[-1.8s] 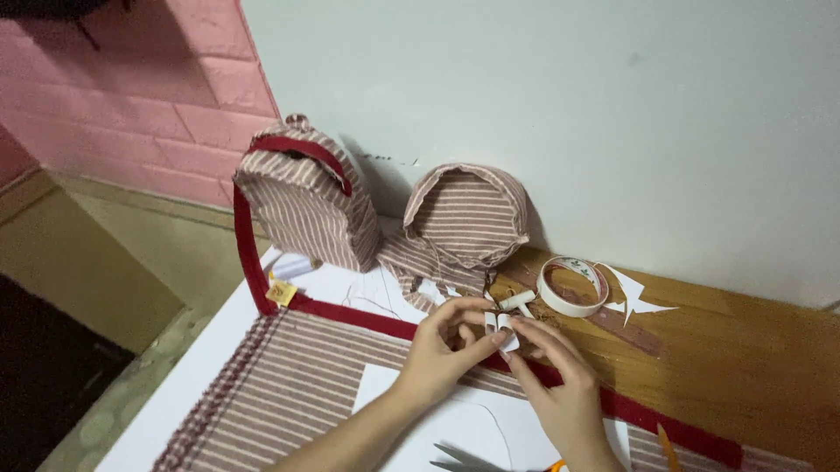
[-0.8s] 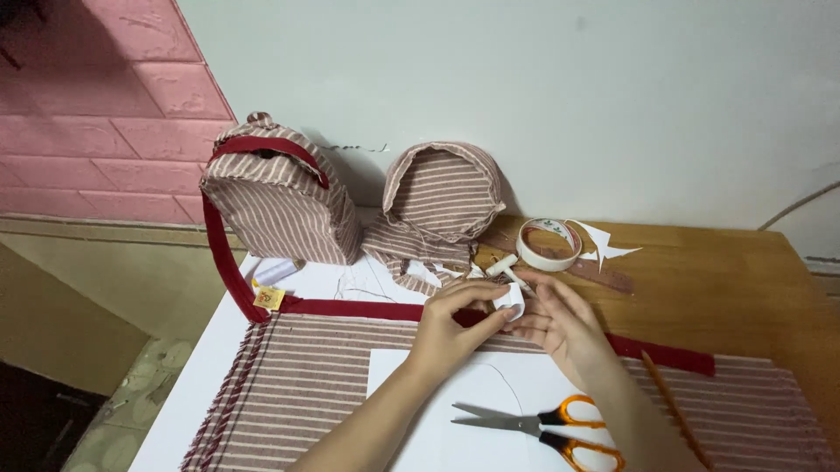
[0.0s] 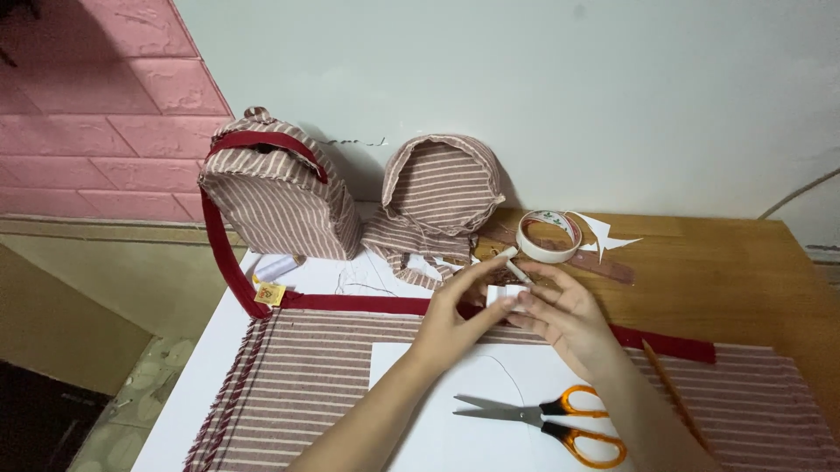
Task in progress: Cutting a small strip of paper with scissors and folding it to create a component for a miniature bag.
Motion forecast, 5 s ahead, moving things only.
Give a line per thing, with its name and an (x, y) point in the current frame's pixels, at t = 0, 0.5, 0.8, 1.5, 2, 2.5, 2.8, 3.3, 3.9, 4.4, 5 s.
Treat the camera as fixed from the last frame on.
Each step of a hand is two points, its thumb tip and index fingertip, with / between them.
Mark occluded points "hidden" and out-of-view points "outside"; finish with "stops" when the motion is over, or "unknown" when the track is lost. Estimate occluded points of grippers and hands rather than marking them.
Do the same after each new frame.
small folded white paper strip: (505, 298) (515, 286) (513, 284) (512, 287) (512, 292) (511, 294) (509, 298) (507, 297) (493, 292) (485, 287) (509, 280)
left hand: (515, 302)/(508, 257) (508, 295)/(509, 273) (505, 297)/(505, 268) (506, 302)/(506, 266) (508, 305)/(510, 276) (508, 309)/(507, 278) (510, 311)/(509, 281) (510, 313)/(509, 281) (504, 308)/(496, 277) (498, 295)/(493, 274) (496, 293)/(502, 274)
right hand: (523, 296)/(522, 265) (524, 294)/(519, 264) (520, 300)/(529, 268) (512, 314)/(520, 280) (505, 320)/(521, 281) (504, 321)/(517, 281) (503, 319)/(515, 287) (502, 313)/(516, 286) (508, 313)/(506, 280) (499, 317)/(502, 277) (516, 303)/(522, 265)

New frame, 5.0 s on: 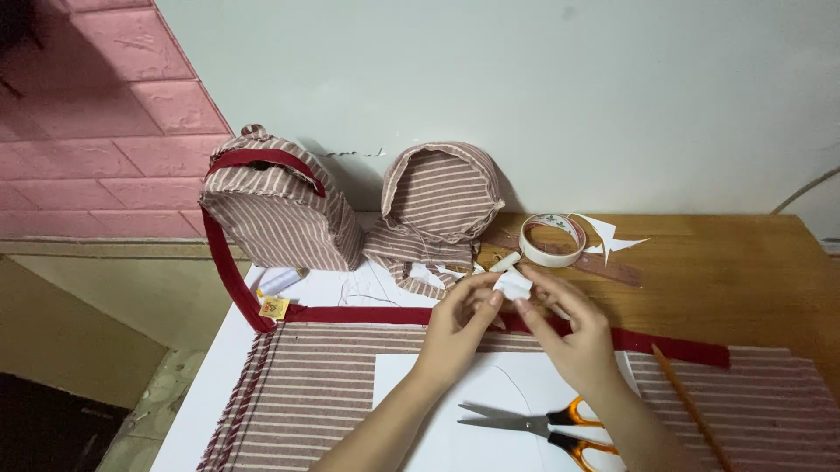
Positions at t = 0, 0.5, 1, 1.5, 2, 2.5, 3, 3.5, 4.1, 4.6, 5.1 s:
small folded white paper strip: (512, 285) (528, 309) (520, 320) (482, 281) (459, 260) (446, 263) (446, 265) (441, 264) (450, 269) (455, 275) (457, 273)
orange-handled scissors: (537, 425) (537, 425) (537, 425) (537, 425) (537, 425) (545, 411) (573, 348) (544, 310) (520, 343) stops
left hand: (499, 298)/(505, 278) (528, 340)/(515, 278) (533, 347)/(529, 296) (496, 296)/(492, 263) (468, 269)/(466, 250) (449, 261)/(463, 254) (432, 257)/(463, 244) (445, 256)/(450, 255) (436, 255)/(456, 247) (446, 261)/(456, 260) (445, 259)/(454, 258)
right hand: (520, 308)/(525, 269) (540, 305)/(522, 267) (533, 310)/(509, 272) (544, 304)/(533, 283) (585, 369)/(581, 345) (597, 443)/(572, 396) (560, 402)/(565, 364) (572, 346)/(528, 317) (538, 373)/(519, 352) (536, 375)/(517, 354) (533, 378)/(517, 347)

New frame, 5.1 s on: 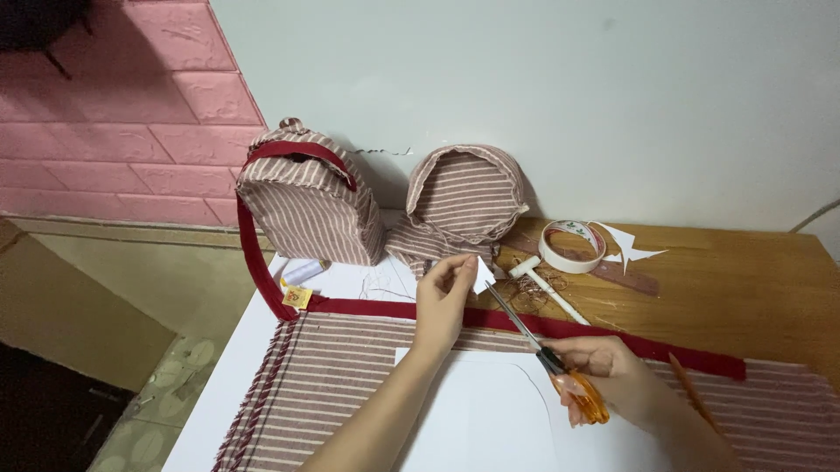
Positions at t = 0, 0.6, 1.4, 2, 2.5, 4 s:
small folded white paper strip: (483, 275) (481, 274) (459, 260) (477, 262) (558, 337) (552, 323)
orange-handled scissors: (538, 349) (539, 352) (551, 343) (524, 406) stops
left hand: (473, 261)/(480, 261) (472, 260)/(480, 262) (449, 252)/(454, 241) (464, 262)/(468, 260) (544, 331)/(552, 325) (552, 338)/(544, 297)
right hand: (553, 383)/(536, 351) (553, 385)/(535, 352) (567, 404)/(554, 335) (576, 373)/(563, 357) (559, 365)/(555, 321) (554, 359)/(572, 310)

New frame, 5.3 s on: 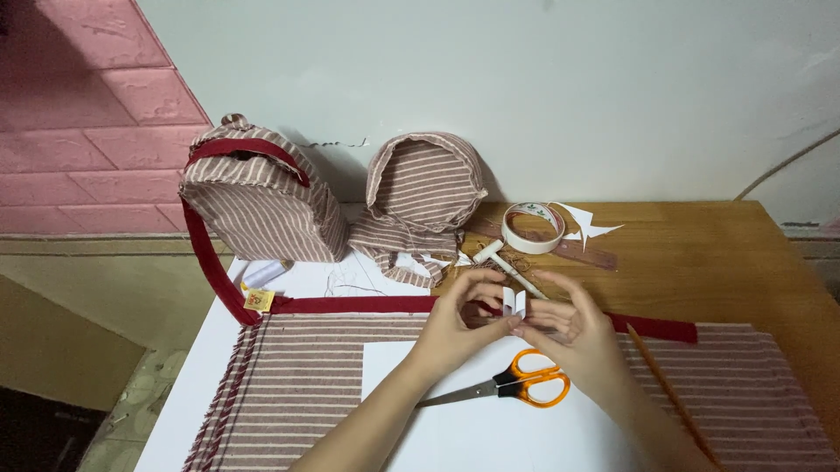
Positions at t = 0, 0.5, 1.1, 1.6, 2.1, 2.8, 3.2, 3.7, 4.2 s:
left hand: (517, 322)/(505, 280) (512, 312)/(488, 282) (507, 305)/(486, 282) (514, 317)/(492, 286) (518, 320)/(505, 292) (513, 315)/(502, 289) (510, 307)/(504, 288) (514, 315)/(506, 289) (500, 301)/(494, 279)
right hand: (517, 338)/(536, 278) (515, 339)/(530, 279) (516, 334)/(515, 295) (510, 337)/(514, 288) (509, 337)/(513, 290) (519, 330)/(522, 289) (520, 328)/(521, 287) (519, 330)/(523, 291) (508, 340)/(521, 280)

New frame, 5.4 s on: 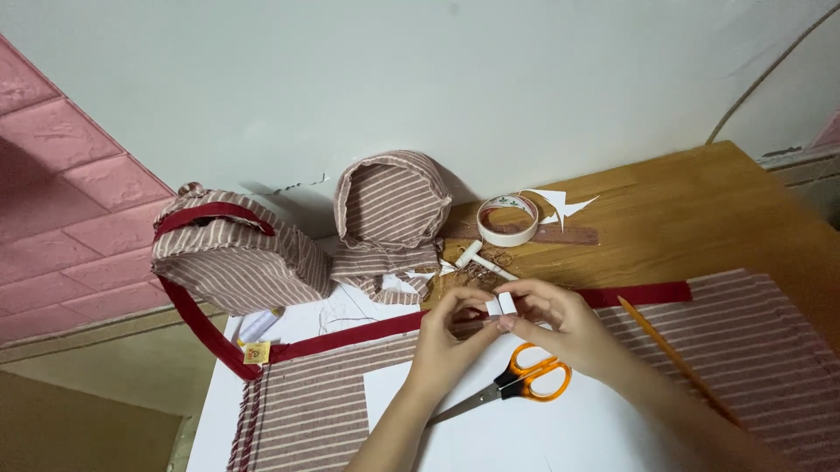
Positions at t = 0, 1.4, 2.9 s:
left hand: (506, 325)/(491, 302) (506, 325)/(493, 279) (488, 310)/(486, 285)

